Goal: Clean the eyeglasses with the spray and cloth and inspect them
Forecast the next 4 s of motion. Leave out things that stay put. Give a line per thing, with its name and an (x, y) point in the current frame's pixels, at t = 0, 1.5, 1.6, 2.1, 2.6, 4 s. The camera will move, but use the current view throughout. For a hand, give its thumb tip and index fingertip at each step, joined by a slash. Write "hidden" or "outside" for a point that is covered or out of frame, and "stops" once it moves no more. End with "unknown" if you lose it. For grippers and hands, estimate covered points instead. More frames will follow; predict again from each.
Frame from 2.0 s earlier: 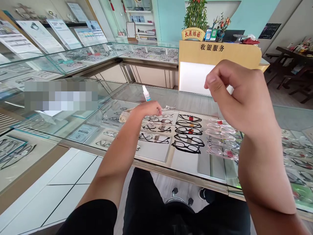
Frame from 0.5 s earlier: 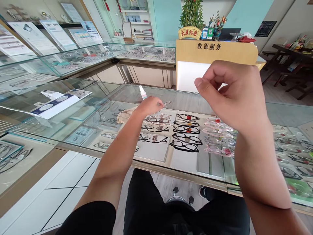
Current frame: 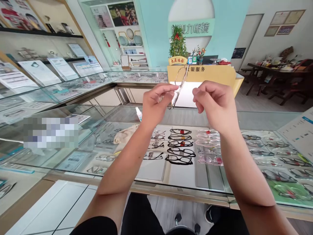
thin metal-framed eyeglasses: (180, 87) (193, 86) (193, 86) (191, 85) stops
left hand: (175, 90)/(180, 90) (197, 109)/(198, 89) (198, 109)/(198, 90) (195, 106)/(195, 87) (190, 107)/(194, 87) (197, 107)/(194, 87)
right hand: (189, 88)/(200, 105) (215, 64)/(210, 93) (215, 65)/(210, 93) (205, 78)/(207, 95) (204, 79)/(206, 95) (191, 92)/(193, 91)

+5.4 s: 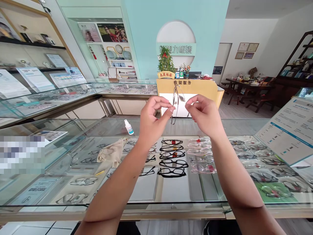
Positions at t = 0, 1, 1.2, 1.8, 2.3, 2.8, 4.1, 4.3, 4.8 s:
thin metal-framed eyeglasses: (176, 103) (179, 104) (181, 104) (161, 100) (160, 100) (174, 102) (175, 106) stops
left hand: (175, 107)/(167, 104) (181, 113)/(168, 110) (181, 111)/(166, 109) (159, 100)/(145, 102) (155, 99)/(143, 101) (176, 108)/(161, 106) (123, 126)/(122, 126) (132, 121)/(127, 124) (136, 129)/(133, 124)
right hand: (184, 105)/(188, 108) (187, 107)/(192, 91) (192, 107)/(191, 89) (189, 105)/(189, 110) (183, 114)/(186, 119) (171, 117)/(167, 112) (174, 118)/(171, 116) stops

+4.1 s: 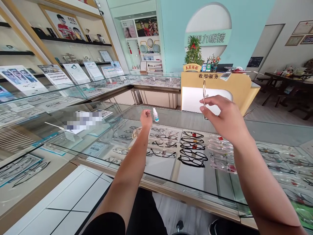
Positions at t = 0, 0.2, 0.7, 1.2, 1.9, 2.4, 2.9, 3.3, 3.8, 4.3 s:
thin metal-framed eyeglasses: (205, 97) (206, 97) (207, 98) (218, 95) (210, 120) (209, 120) (209, 121) (204, 123) (197, 127) (196, 127)
small white spray bottle: (156, 115) (156, 115) (156, 114) (162, 105) (183, 118) (188, 119) (188, 125) (184, 126) (181, 125) (186, 128)
left hand: (151, 111)/(150, 112) (159, 109)/(155, 110) (161, 116)/(158, 112) (174, 110)/(167, 100) (179, 113)/(184, 112) (193, 125)/(189, 112) (195, 130)/(192, 124) (181, 112)/(186, 128) (175, 110)/(182, 130) (189, 120)/(188, 133)
right hand: (202, 107)/(199, 106) (203, 107)/(200, 105) (203, 107)/(199, 106) (212, 105)/(211, 104) (206, 127)/(204, 126) (205, 127)/(203, 127) (206, 127)/(203, 127) (200, 129)/(199, 131) (197, 131)/(194, 134) (195, 133)/(192, 137)

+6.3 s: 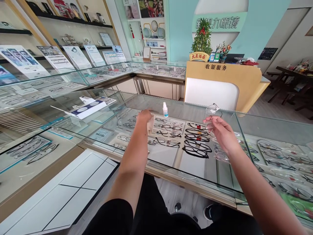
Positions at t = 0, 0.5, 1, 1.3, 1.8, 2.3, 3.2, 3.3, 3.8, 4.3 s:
thin metal-framed eyeglasses: (212, 117) (212, 117) (211, 118) (212, 116) (220, 112) (208, 117) (205, 119) (205, 119) (203, 119) (200, 120)
beige cleaning cloth: (150, 124) (151, 123) (150, 119) (150, 117) (178, 116) (193, 120) (201, 120) (201, 120) (204, 121) (201, 124)
right hand: (212, 118)/(208, 120) (212, 118)/(207, 121) (211, 118)/(207, 121) (212, 117)/(207, 120) (220, 113)/(212, 117) (206, 122)/(201, 126) (203, 122)/(199, 128) (204, 122)/(200, 129) (202, 125)/(197, 130) (198, 127)/(196, 132)

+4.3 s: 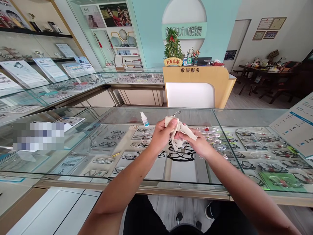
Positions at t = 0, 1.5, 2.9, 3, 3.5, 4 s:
thin metal-framed eyeglasses: (178, 126) (190, 116) (185, 121) stops
beige cleaning cloth: (178, 131) (183, 134) (182, 137) (183, 137) (185, 135) (183, 138)
left hand: (177, 118)/(178, 130) (181, 122)/(183, 130) (189, 131)/(185, 135) (191, 135)/(187, 135) (192, 131)/(188, 131) (187, 126)/(185, 134)
right hand: (176, 134)/(176, 139) (193, 119)/(189, 123) (187, 123)/(182, 124) (188, 123)/(184, 124) (187, 123)/(182, 125) (188, 122)/(184, 123)

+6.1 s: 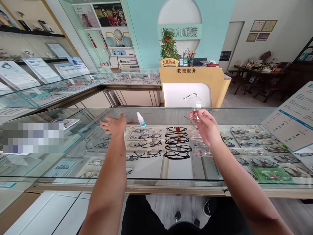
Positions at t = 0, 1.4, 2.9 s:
thin metal-framed eyeglasses: (195, 110) (195, 98) (182, 76)
left hand: (129, 106)/(123, 109) (187, 107)/(173, 89) (173, 88)/(152, 65)
right hand: (198, 111)/(197, 116) (212, 119)/(216, 105) (189, 88)/(206, 68)

